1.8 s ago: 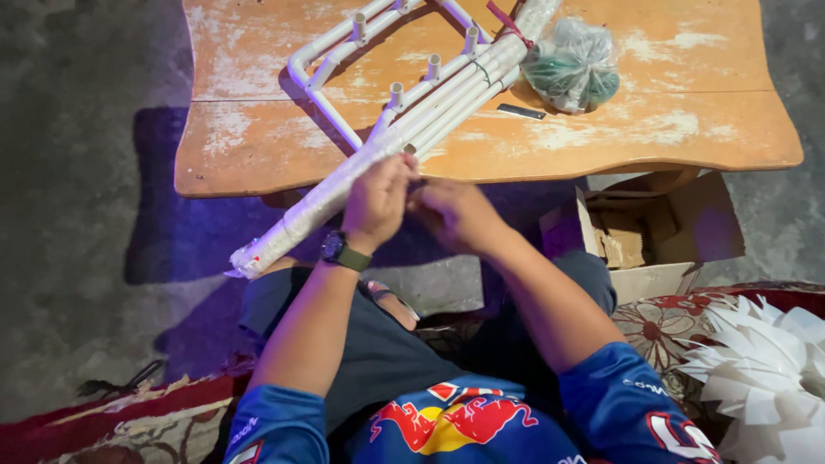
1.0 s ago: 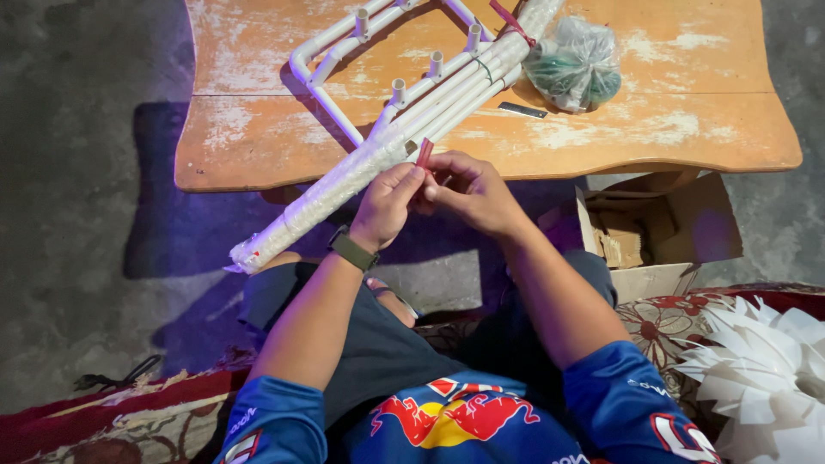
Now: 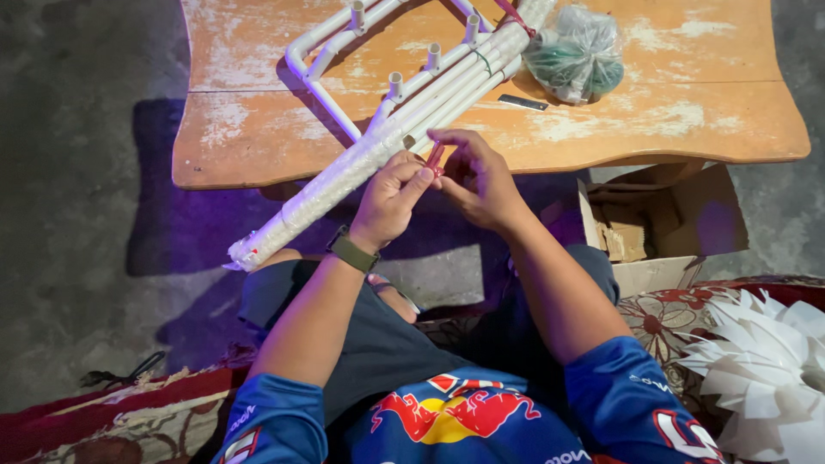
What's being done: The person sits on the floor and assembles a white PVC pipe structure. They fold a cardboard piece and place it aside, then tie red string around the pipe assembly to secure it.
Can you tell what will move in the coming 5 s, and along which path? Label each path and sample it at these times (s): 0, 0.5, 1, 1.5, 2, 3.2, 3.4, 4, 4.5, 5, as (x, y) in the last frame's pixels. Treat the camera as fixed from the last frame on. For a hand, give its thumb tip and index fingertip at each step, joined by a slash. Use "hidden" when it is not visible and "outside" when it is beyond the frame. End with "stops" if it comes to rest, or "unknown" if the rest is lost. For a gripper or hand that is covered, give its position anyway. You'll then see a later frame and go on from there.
red plastic string: (434, 165) (430, 163) (434, 179) (438, 177) (436, 176) (432, 194) (429, 195) hidden hidden hidden
left hand: (431, 173)/(436, 187) (425, 174)/(434, 184) (425, 170)/(434, 183) (429, 177)/(432, 180) (424, 172)/(426, 164) (431, 173)/(427, 166) (429, 172)/(427, 164) (434, 176)/(432, 171) (434, 178)/(436, 162) (424, 176)/(426, 174)
right hand: (433, 179)/(434, 147) (433, 177)/(427, 163) (432, 175)/(432, 171) (446, 182)/(446, 165) (443, 170)/(439, 160) (443, 165)/(443, 167) (442, 166)/(446, 168) (435, 174)/(434, 175) (443, 160)/(435, 168) (428, 175)/(433, 173)

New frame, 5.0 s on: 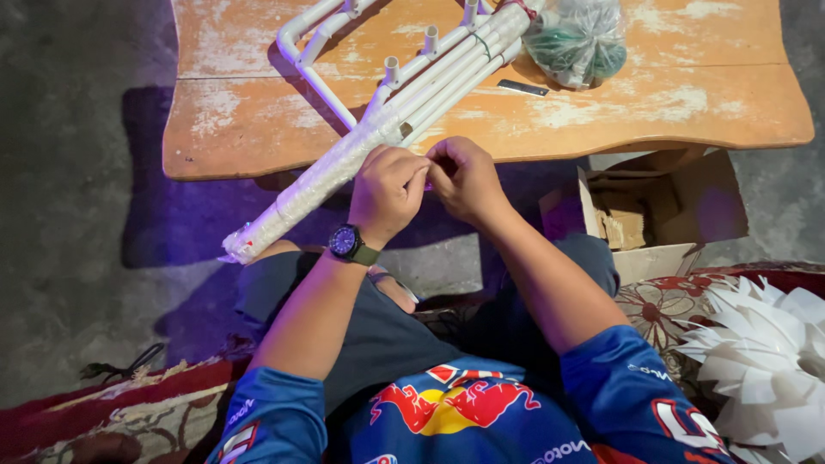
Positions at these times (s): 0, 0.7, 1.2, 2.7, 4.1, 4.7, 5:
red plastic string: hidden (420, 141) (423, 148) hidden (665, 154) (661, 224) (641, 223)
left hand: (423, 166)/(425, 164) (417, 157)/(416, 150) (420, 164)/(425, 159) (431, 168)/(440, 150) (473, 168)/(472, 150) (548, 186)/(550, 167) (552, 187)/(553, 170)
right hand: (427, 165)/(432, 163) (429, 157)/(429, 153) (433, 157)/(438, 151) (436, 159)/(435, 164) (682, 147)/(681, 143) (696, 223)/(717, 215) (652, 219)/(665, 216)

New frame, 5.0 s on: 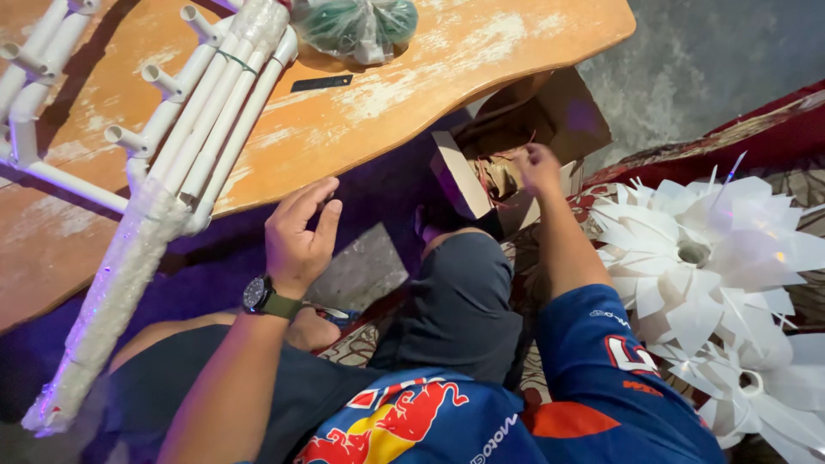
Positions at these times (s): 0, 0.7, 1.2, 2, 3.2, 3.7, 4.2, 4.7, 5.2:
bundle of white PVC pipes and frames: (193, 129) (193, 129) (193, 129) (193, 129) (121, 147) (59, 173) (56, 178) (70, 179) (81, 196)
red plastic string: hidden hidden hidden hidden (131, 33) (105, 85) (86, 82) (126, 112) (166, 145)
clear plastic bag of green and white parts: (357, 26) (357, 26) (357, 26) (357, 26) (351, 16) (417, 8) outside stops
small dark cutter blade: (321, 82) (321, 82) (321, 82) (321, 82) (321, 82) (321, 82) (325, 98) (372, 76) (391, 53)
left hand: (336, 201)/(332, 182) (347, 201)/(343, 183) (352, 200)/(348, 182) (339, 194)/(336, 176) (130, 192)/(107, 155) (71, 207)/(45, 181) (124, 171)/(47, 142) (129, 170)/(81, 163) (110, 165)/(100, 191)
right hand: (516, 153)/(529, 144) (488, 197)/(480, 190) (523, 144)/(521, 137) (513, 133)/(518, 125) (340, 87)/(326, 45) (356, 66)/(352, 28) (334, 105)/(329, 95) (378, 76)/(380, 45) (396, 49)/(425, 11)

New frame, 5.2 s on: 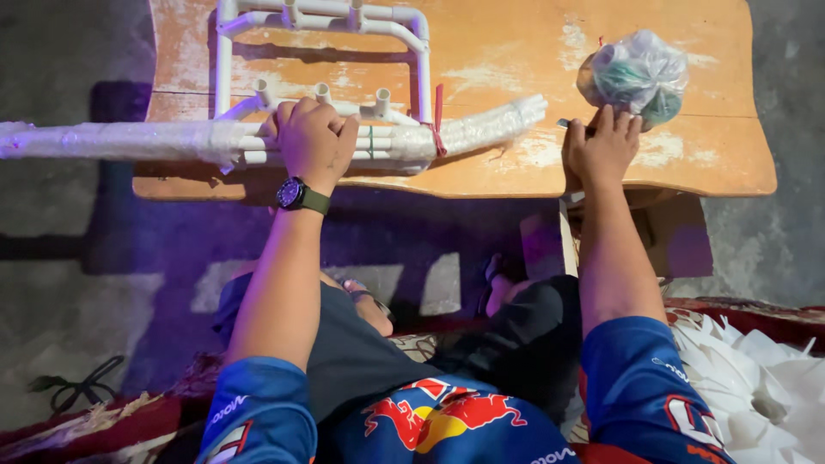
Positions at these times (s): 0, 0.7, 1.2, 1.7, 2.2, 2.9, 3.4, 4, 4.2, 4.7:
red plastic string: (437, 126) (441, 142) (441, 138) (444, 130) (446, 134) (441, 120) (439, 122) (451, 137) (444, 138) (438, 131)
clear plastic bag of green and white parts: (637, 80) (646, 63) (644, 76) stops
small dark cutter blade: (571, 125) (583, 123) (598, 120) stops
left hand: (354, 122)/(338, 138) (371, 141)/(354, 135) (375, 169)/(377, 134) (371, 158)/(377, 127) (415, 165)/(404, 129) (419, 170)/(422, 127) (417, 169)/(424, 126) (414, 160)/(423, 130) (422, 160)/(424, 129) (430, 158)/(423, 126)
right hand: (576, 124)/(609, 106) (583, 93)/(602, 74) (459, 165)/(458, 123) (457, 164)/(456, 130) (455, 143)/(457, 124) (455, 150)/(444, 130) (440, 147)/(444, 133) (461, 136)/(461, 135) (481, 128)/(483, 122) (443, 155)/(452, 146)

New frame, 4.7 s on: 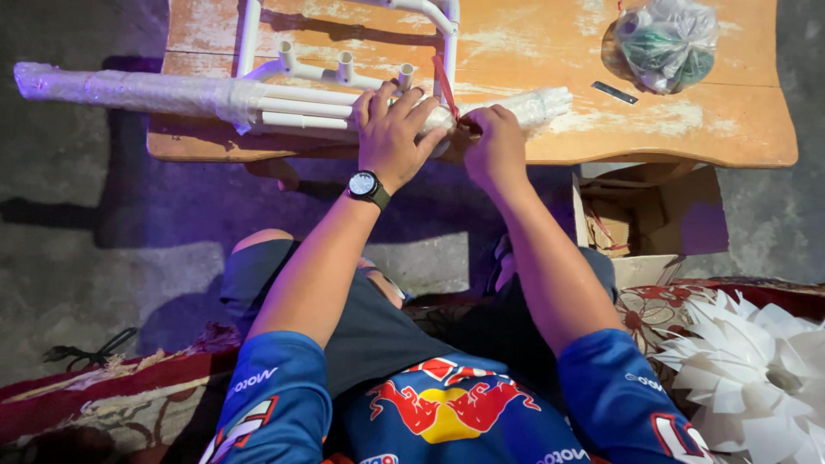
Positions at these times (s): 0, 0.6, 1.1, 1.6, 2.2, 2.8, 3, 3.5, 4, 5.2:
red plastic string: (451, 106) (453, 113) (453, 112) (447, 108) (442, 119) (456, 120) (457, 122) (459, 130) stops
right hand: (455, 131)/(465, 122) (474, 134)/(471, 139) (457, 126)/(465, 124) (466, 128)/(466, 131) (445, 149)/(452, 143) (449, 162)/(454, 152) (453, 169)/(456, 158) (459, 193)/(448, 162) (498, 113)/(506, 121) (452, 128)/(466, 132)

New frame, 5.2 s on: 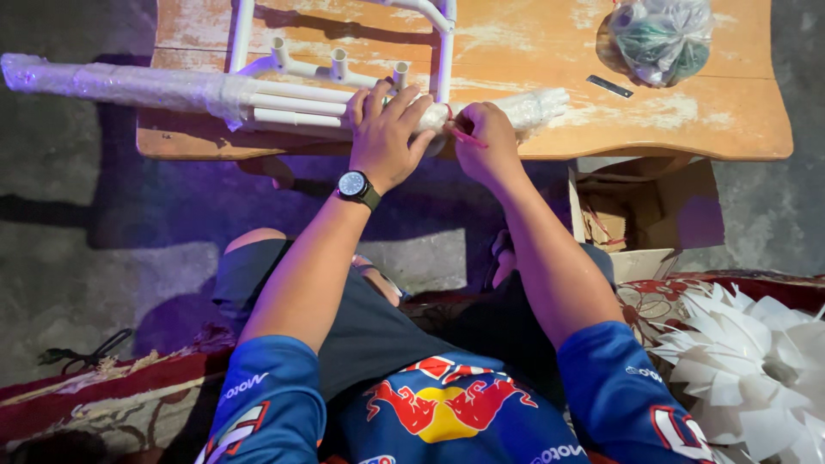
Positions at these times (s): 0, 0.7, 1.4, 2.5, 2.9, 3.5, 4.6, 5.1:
red plastic string: (456, 128) (462, 123) (460, 116) (461, 116) (459, 119) (447, 119) (480, 109) (468, 133)
right hand: (448, 124)/(461, 128) (452, 121)/(461, 126) (464, 123)/(462, 119) (525, 111)/(509, 114) (494, 117)/(499, 115) (454, 126)/(461, 125) (515, 86)/(519, 82) (499, 121)/(509, 124)

